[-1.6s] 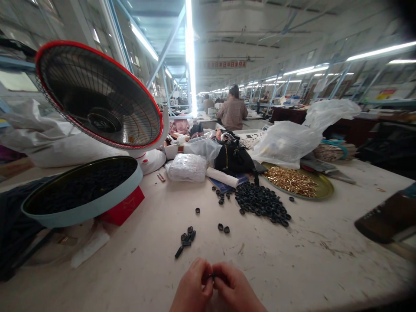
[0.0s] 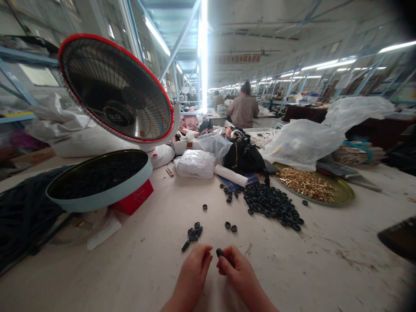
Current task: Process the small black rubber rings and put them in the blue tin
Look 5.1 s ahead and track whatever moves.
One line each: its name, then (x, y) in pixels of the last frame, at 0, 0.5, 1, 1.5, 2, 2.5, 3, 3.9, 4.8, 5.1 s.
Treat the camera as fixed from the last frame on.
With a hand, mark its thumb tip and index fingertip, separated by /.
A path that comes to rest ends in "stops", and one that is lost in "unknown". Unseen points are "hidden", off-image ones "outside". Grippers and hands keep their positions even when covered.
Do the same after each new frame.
small black rubber ring: (219, 252) (202, 220) stops
small black rubber ring: (185, 246) (209, 251) (215, 259) (218, 267) (219, 275) (218, 265) (221, 275) (219, 264) hidden hidden
small black rubber ring: hidden hidden hidden hidden hidden hidden hidden hidden (211, 243) (215, 253)
left hand: (207, 253)/(210, 253) (209, 255)/(207, 254) (214, 257)/(212, 263) (219, 268)/(218, 275) (219, 276)/(215, 280) (214, 266)/(216, 272) (217, 282)/(218, 279) (218, 270)/(213, 262) (206, 246)/(209, 246) (211, 256)/(214, 254)
right hand: (219, 255)/(220, 261) (215, 254)/(213, 251) (217, 265)/(216, 268) (219, 271)/(223, 274) (218, 277)/(223, 276) (219, 272)/(210, 261) (221, 274)/(215, 274) (220, 259)/(220, 266) (224, 245)/(218, 237) (220, 254)/(215, 257)

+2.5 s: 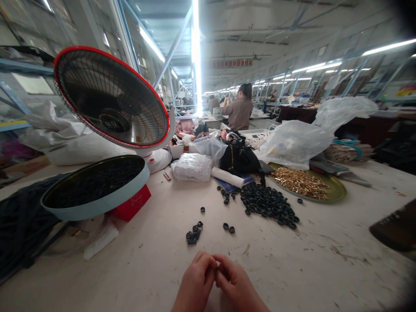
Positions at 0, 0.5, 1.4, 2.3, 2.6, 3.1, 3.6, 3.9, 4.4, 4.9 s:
small black rubber ring: (216, 267) (219, 277) (216, 266) hidden hidden hidden hidden hidden hidden hidden
small black rubber ring: hidden hidden hidden (209, 246) (214, 255) (216, 261) (217, 271) (219, 274) (216, 275) (210, 272)
left hand: (212, 268)/(214, 275) (216, 284)/(216, 281) (216, 272)/(211, 265) (204, 249)/(208, 249) (210, 259)/(213, 256) (215, 262)/(216, 256) (213, 272)/(218, 268) (217, 284)/(222, 281) (215, 277)/(220, 281) (209, 277)/(207, 274)
right hand: (217, 274)/(208, 264) (220, 276)/(214, 277) (218, 261)/(218, 268) (222, 248)/(216, 239) (218, 257)/(214, 260) (215, 266)/(221, 266) (218, 272)/(220, 276) (221, 274)/(222, 277) (217, 273)/(219, 278) (213, 278)/(205, 273)

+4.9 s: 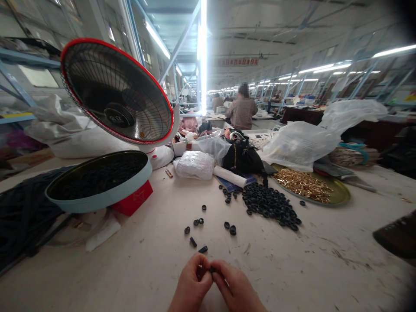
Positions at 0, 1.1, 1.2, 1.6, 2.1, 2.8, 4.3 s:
small black rubber ring: (212, 270) (211, 266) (213, 266) (209, 225) stops
small black rubber ring: (203, 250) (203, 250) (203, 250) (206, 251) (209, 262) (214, 268) (213, 266)
left hand: (210, 274)/(208, 271) (209, 270)/(211, 268) (207, 265)/(211, 255) (204, 255)/(208, 256) (210, 264)/(207, 265) (213, 266)/(215, 280) (209, 267)/(214, 268)
right hand: (214, 275)/(206, 270) (210, 273)/(215, 278) (212, 270)/(217, 275) (223, 240)/(225, 231) (213, 269)/(214, 270) (214, 266)/(218, 272) (215, 267)/(212, 267)

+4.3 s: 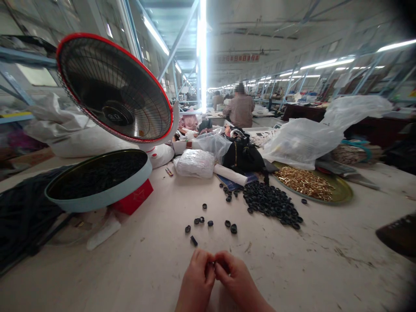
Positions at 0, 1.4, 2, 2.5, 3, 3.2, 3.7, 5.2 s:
small black rubber ring: (214, 264) (206, 212) stops
small black rubber ring: (194, 241) (209, 249) (212, 267) (216, 271) (214, 266) (210, 267) (205, 250) hidden
left hand: (209, 265)/(214, 266) (203, 253)/(209, 249) (212, 266)/(214, 266) (216, 276)/(213, 271) (209, 270)/(215, 270) (209, 275)/(210, 269) (204, 257)/(206, 252) (205, 216)/(198, 203)
right hand: (216, 265)/(212, 265) (212, 253)/(208, 252) (213, 273)/(218, 275) (219, 271)/(218, 275) (212, 265)/(207, 264) (211, 267)/(209, 267) (205, 256)/(208, 259) (218, 233)/(216, 216)

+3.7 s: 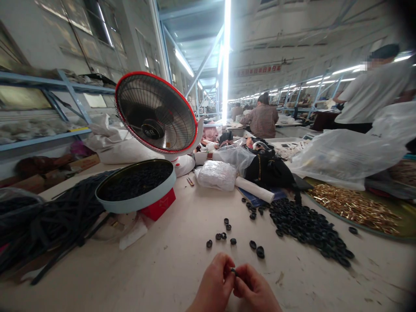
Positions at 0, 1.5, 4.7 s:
handful of black rubber rings: hidden (226, 233) (215, 249)
left hand: (231, 278)/(234, 273) (229, 231)/(221, 217) (218, 240)/(220, 246)
right hand: (233, 277)/(234, 281) (244, 253)/(242, 233) (219, 263)/(220, 263)

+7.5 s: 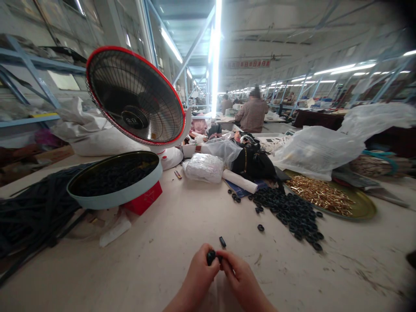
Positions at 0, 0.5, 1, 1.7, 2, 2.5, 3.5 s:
handful of black rubber rings: (211, 257) (215, 258) (217, 255) (224, 245) (220, 248) (216, 252) (217, 261)
small black rubber ring: (220, 259) (227, 259) (224, 255) (239, 235) (241, 219) stops
small black rubber ring: (222, 242) (222, 242) (222, 242) (224, 245) (225, 247) (226, 253) (229, 263)
left hand: (218, 261)/(216, 262) (227, 263)/(224, 262) (223, 255)/(222, 259) (220, 242)/(225, 243) (225, 248)/(225, 250) (227, 255)/(226, 255) (226, 263)/(228, 265)
right hand: (223, 261)/(216, 255) (228, 257)/(226, 260) (226, 255)/(219, 255) (238, 238)/(242, 244) (230, 248)/(228, 250) (228, 256)/(231, 261) (231, 258)/(231, 268)

